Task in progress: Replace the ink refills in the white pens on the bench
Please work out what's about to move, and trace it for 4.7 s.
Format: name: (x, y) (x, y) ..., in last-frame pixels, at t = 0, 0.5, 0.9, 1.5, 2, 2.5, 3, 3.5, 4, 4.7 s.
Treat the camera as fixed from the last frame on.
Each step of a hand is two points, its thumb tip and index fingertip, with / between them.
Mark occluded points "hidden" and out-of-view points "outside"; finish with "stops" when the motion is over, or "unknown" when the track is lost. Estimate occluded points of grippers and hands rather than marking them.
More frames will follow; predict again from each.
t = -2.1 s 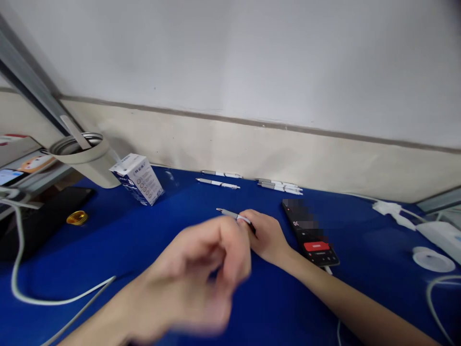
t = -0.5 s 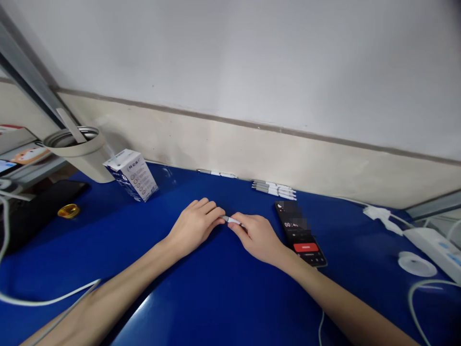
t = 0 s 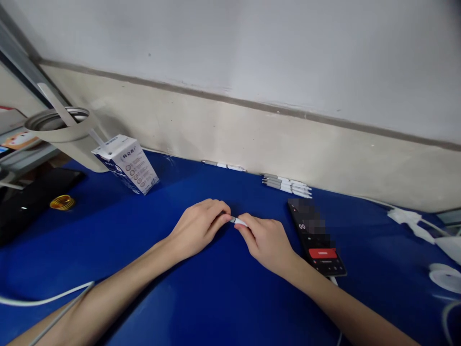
white pen with grey grip: (241, 222) (240, 222) (241, 223) (243, 220) (242, 220) (246, 222) (255, 220) stops
grey pen grip section: (231, 218) (230, 218) (231, 220) (228, 214) (227, 214) (225, 213) (215, 196) (214, 200) hidden hidden
left hand: (230, 216)/(228, 220) (230, 215)/(226, 221) (229, 216)/(226, 222) (229, 218)/(233, 214) (230, 217)/(230, 213) (227, 212)/(228, 212) (211, 193)/(217, 193) (211, 202)/(216, 198) (230, 212)/(234, 211) (234, 225)/(239, 222)
right hand: (239, 225)/(240, 228) (239, 225)/(237, 225) (239, 225)/(236, 225) (241, 223)/(234, 217) (240, 224)/(234, 218) (243, 224)/(238, 221) (248, 217)/(247, 223) (250, 214)/(248, 219) (248, 217)/(245, 219) (248, 219)/(244, 220)

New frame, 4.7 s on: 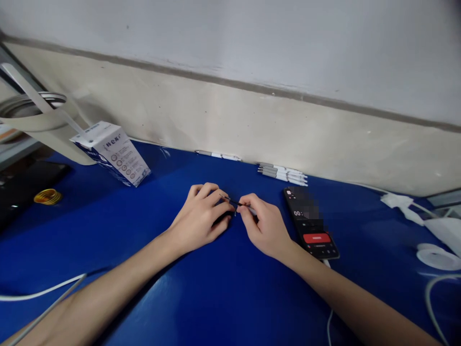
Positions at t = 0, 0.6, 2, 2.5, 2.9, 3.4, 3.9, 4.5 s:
left hand: (229, 214)/(234, 211) (226, 208)/(225, 208) (215, 197)/(217, 200) (212, 192)/(217, 193) (214, 195)/(217, 194) (219, 205)/(222, 198) (209, 196)/(212, 194) (213, 195)/(220, 192)

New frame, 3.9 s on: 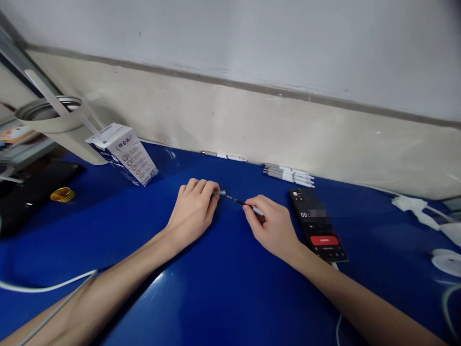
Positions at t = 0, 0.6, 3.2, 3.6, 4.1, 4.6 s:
white pen with grey grip: (256, 210) (257, 209) (242, 213) (241, 209) stops
grey pen grip section: (219, 193) (223, 194) (230, 210) (228, 206) stops
left hand: (215, 196)/(218, 193) (219, 195)/(226, 191) (236, 212)/(237, 210) (233, 208)/(236, 207) (230, 205)/(227, 208) (232, 208)/(234, 204)
right hand: (248, 207)/(243, 209) (249, 207)/(244, 208) (248, 219)/(245, 216) (242, 211)/(236, 211) stops

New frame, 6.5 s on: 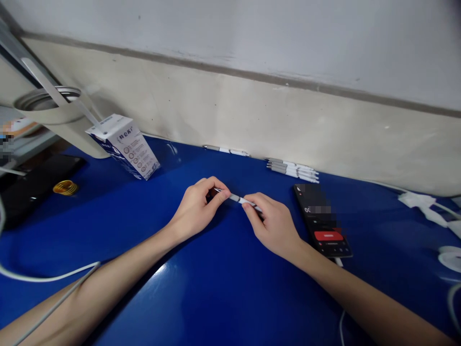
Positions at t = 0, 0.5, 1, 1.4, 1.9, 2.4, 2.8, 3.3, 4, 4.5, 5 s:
white pen with grey grip: (246, 202) (267, 189) (259, 192) (246, 203) (246, 202) (245, 203) (246, 203) (246, 204) (247, 199) (284, 194) (294, 201)
grey pen grip section: (233, 197) (270, 177) (254, 182) (232, 197) (234, 197) (233, 197) (234, 198) (235, 200) (230, 195) (269, 211) (273, 216)
left hand: (229, 190)/(228, 194) (234, 195)/(232, 187) (235, 195)/(233, 188) (226, 184)/(217, 201) (228, 189)/(228, 190) (227, 188)/(228, 191) (228, 190)/(228, 195) (230, 196)/(226, 198) (225, 190)/(223, 196) (238, 205)/(235, 211) (239, 206)/(235, 211)
right hand: (246, 204)/(242, 205) (258, 191)/(256, 205) (253, 196)/(247, 201) (244, 206)/(239, 203) (245, 206)/(240, 205) (246, 205)/(240, 205) (245, 206)/(239, 205) (244, 206)/(238, 204) (249, 197)/(247, 200) (314, 155)/(301, 182) (329, 155)/(323, 192)

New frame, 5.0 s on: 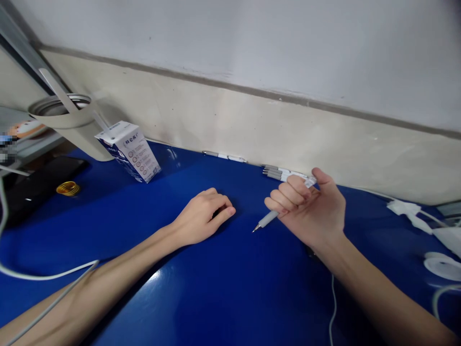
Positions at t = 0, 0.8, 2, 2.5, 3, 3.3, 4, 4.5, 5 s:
white pen with grey grip: (287, 206) (276, 197) (287, 182) hidden hidden hidden hidden hidden hidden
white pen with grey grip: (225, 157) (225, 157) (225, 157) (225, 157) (220, 154) (220, 156) (229, 182) (228, 198) (236, 205)
grey pen grip section: (267, 219) (254, 212) (273, 178) hidden hidden hidden hidden hidden hidden
left hand: (235, 210)/(232, 215) (237, 213)/(232, 216) (235, 213)/(232, 217) (235, 212)/(232, 216) (234, 212)/(231, 216) (234, 213)/(231, 215) (223, 192)/(221, 196) (221, 188)/(222, 192) (226, 200)/(228, 202)
right hand: (317, 164)/(312, 197) (322, 166)/(293, 197) (298, 182)/(296, 182) (258, 177)/(254, 174) (226, 160)/(227, 158) (224, 159)/(226, 157) (234, 182)/(230, 190) (229, 201)/(229, 210) (233, 207)/(235, 211)

